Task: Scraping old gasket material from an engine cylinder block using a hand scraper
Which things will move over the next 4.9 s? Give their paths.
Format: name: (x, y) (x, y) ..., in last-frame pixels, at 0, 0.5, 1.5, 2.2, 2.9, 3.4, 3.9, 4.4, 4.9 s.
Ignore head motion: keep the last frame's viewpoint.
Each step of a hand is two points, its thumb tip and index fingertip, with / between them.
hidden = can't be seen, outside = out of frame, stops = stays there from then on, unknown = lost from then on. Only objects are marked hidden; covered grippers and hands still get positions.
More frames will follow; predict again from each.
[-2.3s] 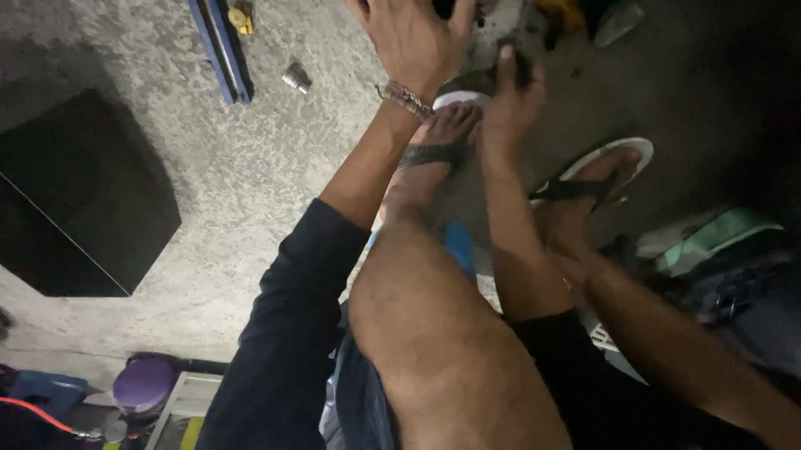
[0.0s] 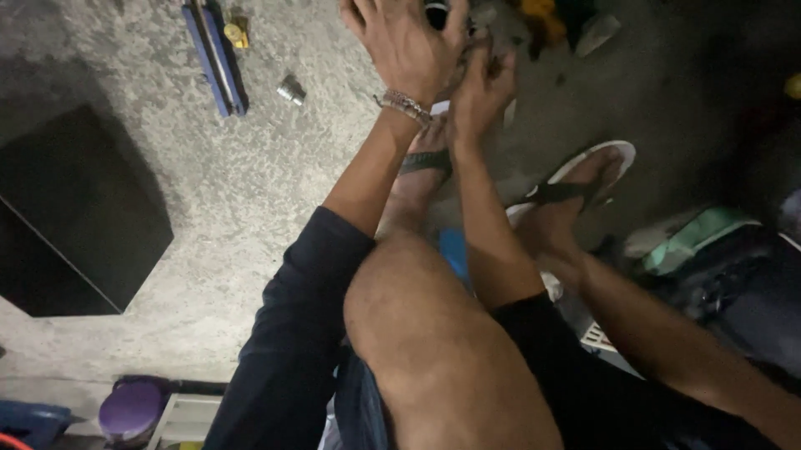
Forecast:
engine cylinder block: (438, 15) outside outside (440, 1) outside outside outside outside outside
dark hand scraper: (491, 63) (499, 59) (490, 71) (499, 61) (499, 56) (528, 53) (517, 83) (494, 65) (494, 54)
right hand: (484, 50)/(479, 52) (487, 48)/(486, 56) (479, 53)/(476, 70) (487, 36)/(491, 52) (489, 26)/(490, 44) (517, 38)/(519, 47) (510, 63)/(514, 68) (486, 34)/(481, 62) (496, 26)/(478, 50)

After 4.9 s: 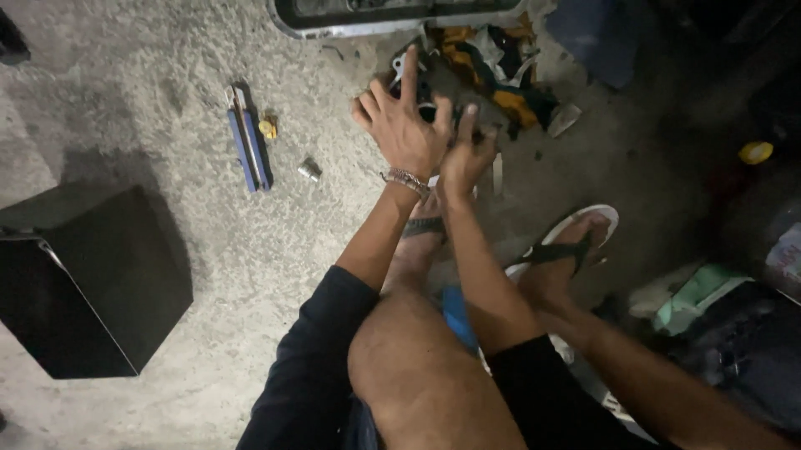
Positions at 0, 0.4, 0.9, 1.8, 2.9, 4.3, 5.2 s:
dark hand scraper: (476, 132) (476, 132) (495, 113) (549, 164) (500, 150) (493, 142) (494, 135)
right hand: (474, 112)/(462, 129) (470, 111)/(465, 128) (490, 92)/(494, 101) (539, 152)/(538, 159) (486, 146)/(489, 139) (479, 137)/(484, 124) (478, 130)/(486, 118)

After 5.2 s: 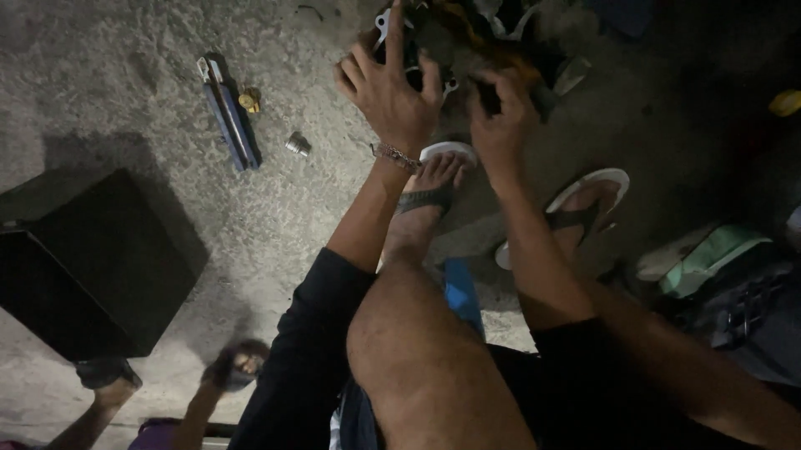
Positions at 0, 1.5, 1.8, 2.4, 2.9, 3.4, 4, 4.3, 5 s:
dark hand scraper: (487, 95) (485, 92) (483, 95) (485, 94) (484, 96) (482, 101) (514, 88) (491, 102) (478, 102)
left hand: (425, 56)/(395, 6) (424, 55)/(396, 9) (422, 52)/(396, 8) (421, 54)/(393, 8) (422, 54)/(394, 8) (425, 53)/(397, 8) (424, 53)/(382, 15) (445, 110)/(401, 38) (462, 118)/(409, 48)
right hand: (470, 90)/(477, 76) (466, 84)/(473, 75) (465, 86)/(470, 77) (467, 89)/(473, 75) (465, 92)/(474, 86) (466, 100)/(474, 87) (504, 82)/(502, 81) (472, 103)/(478, 88) (457, 117)/(456, 107)

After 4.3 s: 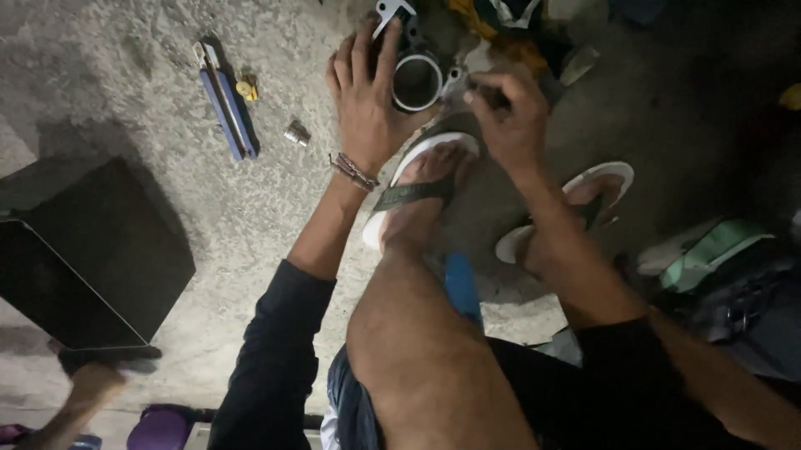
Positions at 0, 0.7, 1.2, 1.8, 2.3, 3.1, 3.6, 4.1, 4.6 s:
engine cylinder block: (405, 58) (404, 62) (405, 57) (404, 55) (400, 61) (394, 64) (394, 64) (390, 65) (384, 65)
dark hand scraper: (489, 95) (476, 94) (476, 89) (473, 100) (473, 88) (472, 108) (475, 103) (464, 119) (451, 130)
left hand: (442, 101)/(395, 24) (459, 110)/(404, 34) (456, 101)/(406, 39) (452, 101)/(406, 43) (441, 101)/(404, 51) (452, 109)/(399, 49) (446, 104)/(398, 53) (434, 114)/(396, 50) (436, 142)/(405, 51)
right hand: (469, 95)/(475, 80) (454, 109)/(453, 99) (453, 102)/(455, 96) (458, 99)/(462, 75) (456, 99)/(450, 83) (450, 112)/(449, 97) (455, 103)/(457, 90) (448, 127)/(444, 107) (439, 131)/(436, 116)

